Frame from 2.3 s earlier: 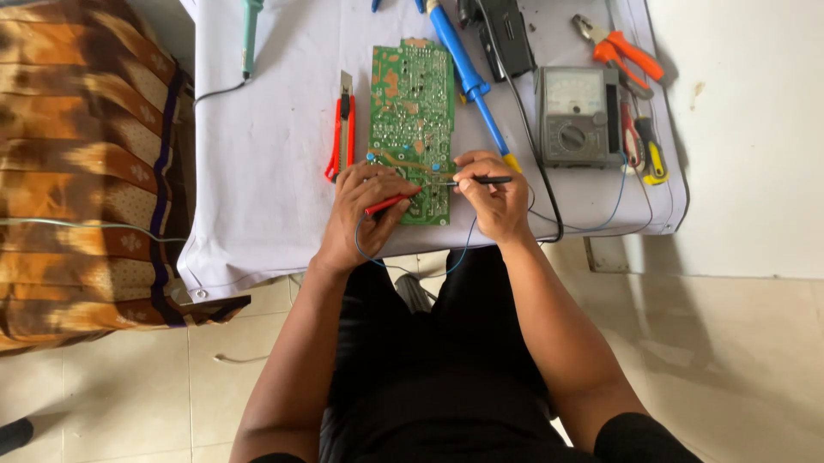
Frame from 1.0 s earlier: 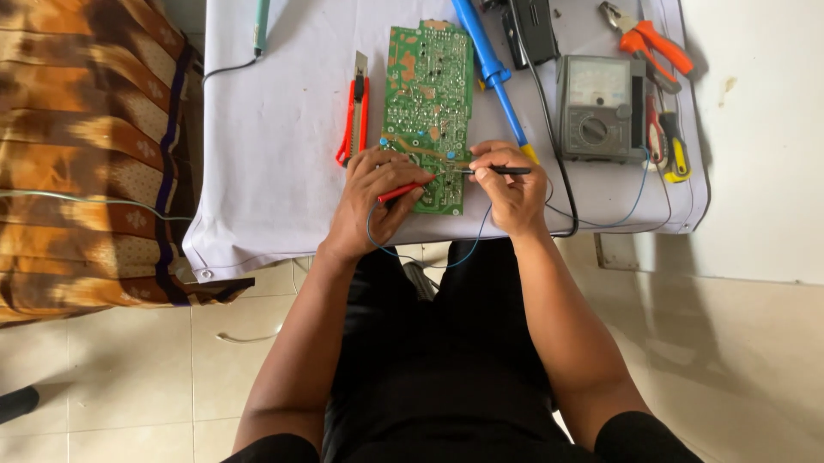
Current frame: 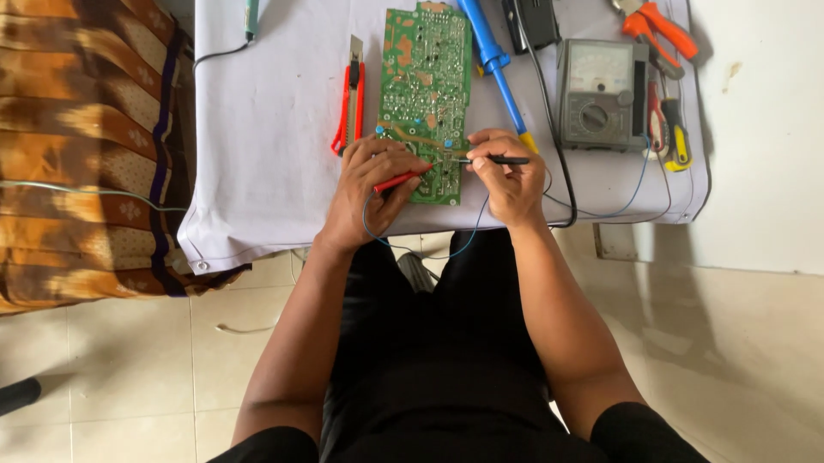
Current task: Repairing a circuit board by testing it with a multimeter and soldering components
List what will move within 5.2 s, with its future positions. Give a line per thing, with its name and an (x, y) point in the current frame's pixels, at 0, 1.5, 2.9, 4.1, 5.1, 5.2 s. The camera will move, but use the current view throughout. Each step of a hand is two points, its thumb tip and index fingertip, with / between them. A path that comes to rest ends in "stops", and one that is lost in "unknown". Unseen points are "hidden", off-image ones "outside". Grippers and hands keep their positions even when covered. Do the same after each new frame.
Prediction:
large green circuit board: (425, 104) (425, 104) (419, 93) (404, 117) (424, 149) (422, 150)
red multimeter probe: (395, 181) (394, 186) (353, 169) (322, 161) (292, 158) (293, 160)
black multimeter probe: (502, 159) (507, 155) (503, 152) (476, 170) (544, 155) (543, 157)
left hand: (421, 182)/(427, 168) (422, 184)/(428, 170) (403, 169)/(364, 136) (349, 156)/(321, 130) (328, 161)/(285, 134) (327, 159)/(287, 134)
right hand: (475, 160)/(473, 161) (485, 150)/(480, 150) (486, 151)/(478, 141) (462, 176)/(448, 168) (521, 143)/(534, 120) (519, 144)/(533, 121)

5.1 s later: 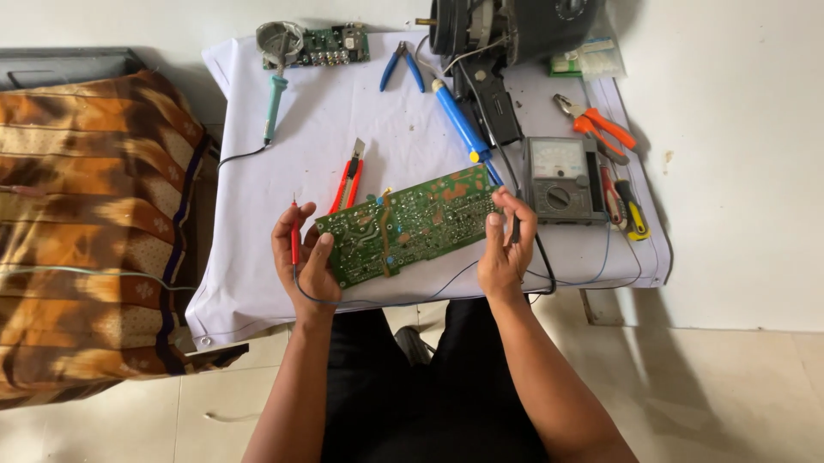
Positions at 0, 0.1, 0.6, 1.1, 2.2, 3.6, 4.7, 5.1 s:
red multimeter probe: (295, 235) (296, 237) (302, 241) (303, 234) (312, 239) stops
black multimeter probe: (515, 226) (515, 228) (516, 226) (507, 230) (500, 234) (491, 232) (485, 236) (484, 235)
left hand: (326, 238)/(290, 215) (326, 236)/(291, 215) (322, 232)/(305, 209) (320, 232)/(306, 206) (322, 233)/(314, 212) (336, 237)/(316, 211) stops
right hand: (494, 217)/(504, 198) (493, 218)/(503, 199) (495, 217)/(507, 202) (486, 218)/(498, 207) (477, 221)/(487, 209) (480, 224)/(477, 215) (476, 228)/(473, 221) (474, 228)/(472, 220)

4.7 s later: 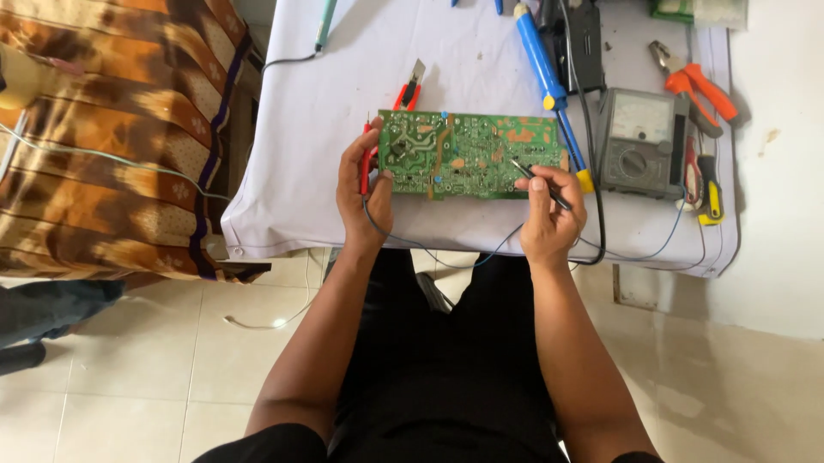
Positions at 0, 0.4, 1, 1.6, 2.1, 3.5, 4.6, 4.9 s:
red multimeter probe: (366, 165) (367, 160) (377, 164) (382, 172) (420, 197) (491, 184) stops
black multimeter probe: (546, 188) (545, 186) (536, 188) (530, 194) (521, 189) (529, 195) stops
left hand: (384, 170)/(371, 128) (387, 169)/(376, 128) (392, 164)/(386, 130) (398, 162)/(397, 133) (437, 189)/(435, 187) (129, 69)/(4, 48) outside outside
right hand: (538, 177)/(535, 170) (536, 176)/(534, 168) (523, 179)/(524, 174) (512, 182)/(513, 176) (492, 192)/(502, 171) (503, 189)/(509, 180) stops

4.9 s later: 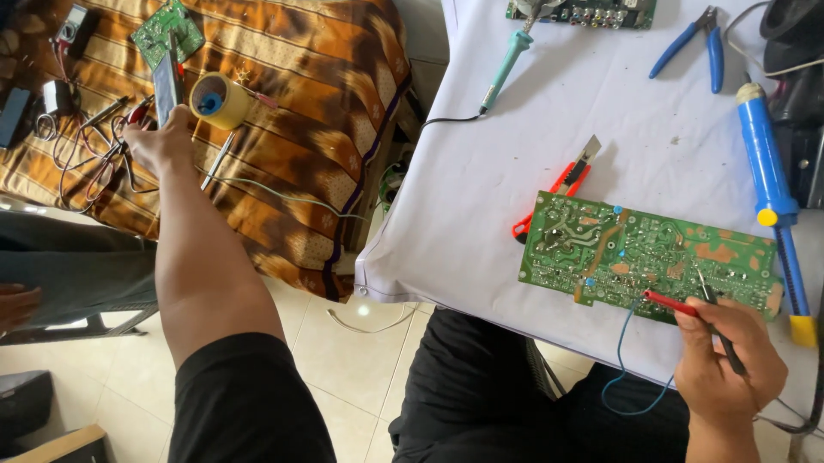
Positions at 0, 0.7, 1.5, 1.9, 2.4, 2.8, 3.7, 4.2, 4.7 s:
red multimeter probe: (672, 304) (674, 300) (681, 304) (683, 307) stops
black multimeter probe: (722, 329) (725, 330) (730, 332) (732, 336) stops
smartphone with blue screen: (166, 90) (171, 175) (191, 158) (191, 158) (191, 158) (191, 158) (191, 183) (187, 177) (183, 100)
blue solder wire spool: (210, 103) (210, 103) (210, 103) (215, 102) (203, 56) (304, 66) (299, 74) stops
left hand: (184, 119)/(132, 129) (198, 182)/(143, 183) (197, 112)/(203, 137) (227, 103)/(174, 104) (186, 53)/(193, 62) (308, 76)/(289, 75) (224, 196)/(155, 185) (199, 192)/(151, 194) (203, 130)/(143, 123)
right hand: (686, 312)/(699, 305) (687, 311)/(703, 306) (690, 314)/(708, 308) (694, 318)/(711, 310) stops

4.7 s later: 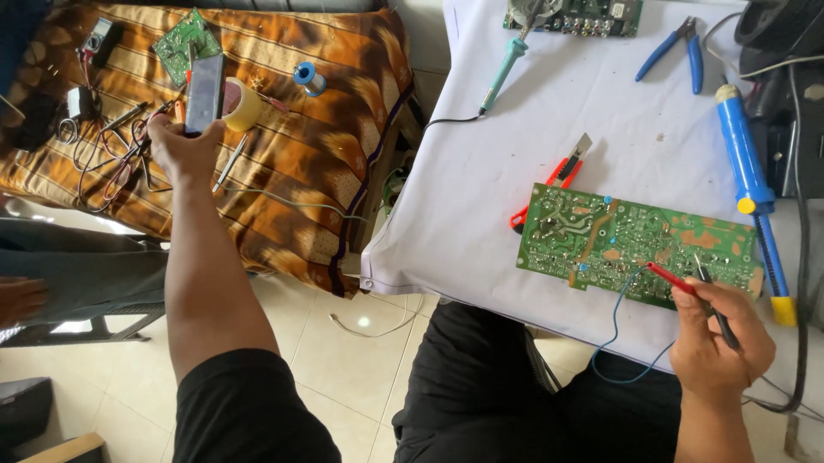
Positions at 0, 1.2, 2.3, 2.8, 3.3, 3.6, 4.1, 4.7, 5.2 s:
red multimeter probe: (672, 279) (669, 276) (544, 236) (578, 269) (575, 270) (573, 272) (574, 274) (558, 270) (551, 267)
smartphone with blue screen: (205, 94) (239, 99) (239, 99) hidden hidden hidden hidden hidden hidden
left hand: (219, 127)/(163, 120) (457, 192)/(462, 175) (564, 235)/(567, 210) (595, 267)/(600, 254) (596, 265)/(602, 257) (595, 267)/(603, 262) (596, 270)/(605, 262) (585, 266)/(588, 263) (577, 266)/(580, 264)
right hand: (679, 293)/(697, 285) (683, 290)/(693, 288) (707, 290)/(718, 271) (695, 304)/(695, 291) (691, 296)/(689, 284) stops

